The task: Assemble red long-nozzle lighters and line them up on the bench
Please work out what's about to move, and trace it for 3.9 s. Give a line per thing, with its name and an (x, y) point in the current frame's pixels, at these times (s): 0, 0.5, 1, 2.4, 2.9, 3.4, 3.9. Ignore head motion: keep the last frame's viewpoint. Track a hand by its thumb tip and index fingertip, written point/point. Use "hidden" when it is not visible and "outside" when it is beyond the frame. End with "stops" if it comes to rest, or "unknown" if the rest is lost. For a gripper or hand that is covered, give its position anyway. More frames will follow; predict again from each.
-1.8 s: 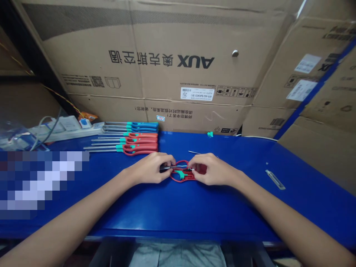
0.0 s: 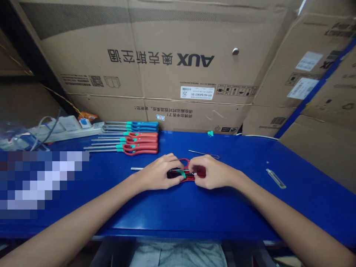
right hand: (199, 179)/(195, 177) (198, 180)/(190, 180) (195, 179)/(188, 179) (193, 176)/(190, 178) (191, 176)/(190, 179) (190, 174)/(187, 178) (189, 175)/(186, 178)

